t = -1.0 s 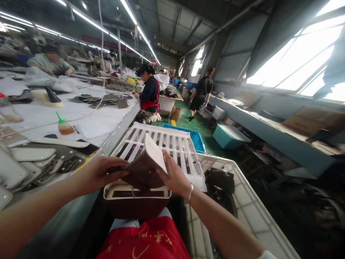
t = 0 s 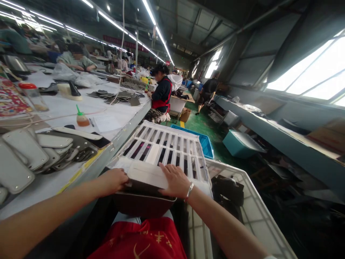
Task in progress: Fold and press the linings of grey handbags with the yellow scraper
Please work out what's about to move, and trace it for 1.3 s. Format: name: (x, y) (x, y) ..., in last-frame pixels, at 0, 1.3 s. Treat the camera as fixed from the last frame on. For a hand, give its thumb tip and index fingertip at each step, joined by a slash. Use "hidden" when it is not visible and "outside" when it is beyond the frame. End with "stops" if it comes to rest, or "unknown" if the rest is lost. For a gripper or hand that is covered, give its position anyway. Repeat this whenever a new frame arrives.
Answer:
grey lining with white base panel: (147, 176) (148, 190)
grey handbag: (143, 204) (143, 194)
left hand: (124, 184)/(125, 186) (151, 217)/(158, 196)
right hand: (160, 192)/(161, 163) (172, 183)/(172, 176)

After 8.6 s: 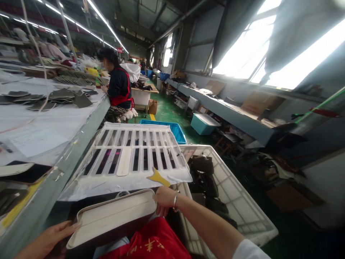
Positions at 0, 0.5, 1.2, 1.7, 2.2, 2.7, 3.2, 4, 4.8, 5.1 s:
grey lining with white base panel: (114, 218) (115, 213) (119, 213) (115, 215) (125, 215) (128, 217) (124, 216) (121, 219) (114, 218) (113, 217)
grey handbag: (114, 227) (115, 212) (119, 216) (115, 218) (125, 218) (123, 218) (121, 219) (118, 222) (114, 220) (113, 219)
right hand: (151, 193)/(154, 203) (151, 197)/(157, 199) (150, 199)/(160, 202) (150, 199)/(158, 200) (148, 193)/(150, 194) (150, 199)/(151, 198) (145, 196)/(141, 193) (133, 197)/(128, 200) (112, 202)/(106, 204) (92, 207)/(91, 209)

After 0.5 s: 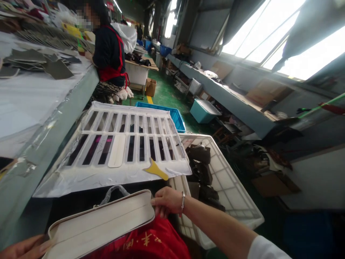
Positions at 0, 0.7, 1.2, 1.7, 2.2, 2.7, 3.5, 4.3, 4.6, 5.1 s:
grey lining with white base panel: (101, 227) (107, 226) (102, 228) (114, 231) (120, 230) (114, 231) (109, 234) (100, 233) (99, 232) (106, 229)
grey handbag: (101, 225) (107, 230) (102, 232) (115, 235) (112, 233) (110, 235) (106, 238) (100, 236) (99, 234) (104, 234)
right hand: (149, 202)/(156, 205) (148, 204)/(160, 209) (148, 206)/(157, 205) (146, 198)/(148, 198) (148, 207)/(149, 203) (142, 201)/(137, 196) (126, 205)/(119, 206) (96, 214)/(90, 214) (67, 224)/(69, 221) (130, 207)/(123, 196)

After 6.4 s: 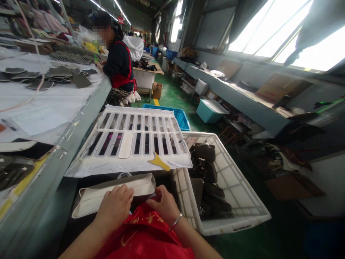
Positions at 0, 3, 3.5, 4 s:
left hand: (130, 197)/(131, 198) (126, 193)/(126, 197) (123, 192)/(124, 194) (108, 199)/(106, 203)
right hand: (150, 201)/(155, 195) (142, 188)/(139, 198) (133, 192)/(125, 201) (125, 193)/(119, 204)

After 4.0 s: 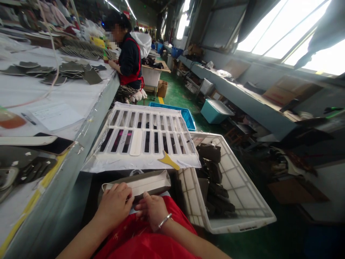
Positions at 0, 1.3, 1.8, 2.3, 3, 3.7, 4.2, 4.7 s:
grey lining with white base panel: (136, 187) (133, 187) (132, 186) (138, 188) (140, 188) (146, 187) (150, 187) (160, 174)
grey handbag: (136, 194) (132, 193) (131, 194) (139, 194) (141, 196) (145, 190) (148, 186) (157, 171)
yellow scraper: (168, 160) (168, 160) (168, 160) (168, 160) (168, 160) (168, 161) (163, 158) (188, 172)
left hand: (131, 195)/(129, 199) (113, 197)/(112, 200) (104, 197)/(103, 203) (108, 194)/(111, 181) (107, 195)/(122, 186) unknown
right hand: (145, 190)/(141, 201) (125, 191)/(122, 205) unknown

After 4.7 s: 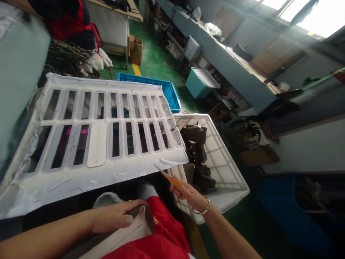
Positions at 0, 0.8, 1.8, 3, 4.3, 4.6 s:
grey lining with white base panel: (116, 239) (107, 241) (104, 241) (99, 252) outside outside
grey handbag: (108, 236) (100, 235) (97, 234) (92, 246) outside outside
yellow scraper: (171, 181) (147, 202) (145, 199) (147, 202) stops
left hand: (133, 218)/(151, 208) (129, 191)/(149, 209) (130, 188)/(140, 204) (130, 208)/(137, 211) (133, 218)/(137, 225) (136, 216)/(142, 214)
right hand: (178, 185)/(171, 190) (131, 189)/(144, 193) (129, 190)/(139, 191) (121, 200)/(134, 199) (124, 210)/(135, 203) (124, 209)/(135, 200)

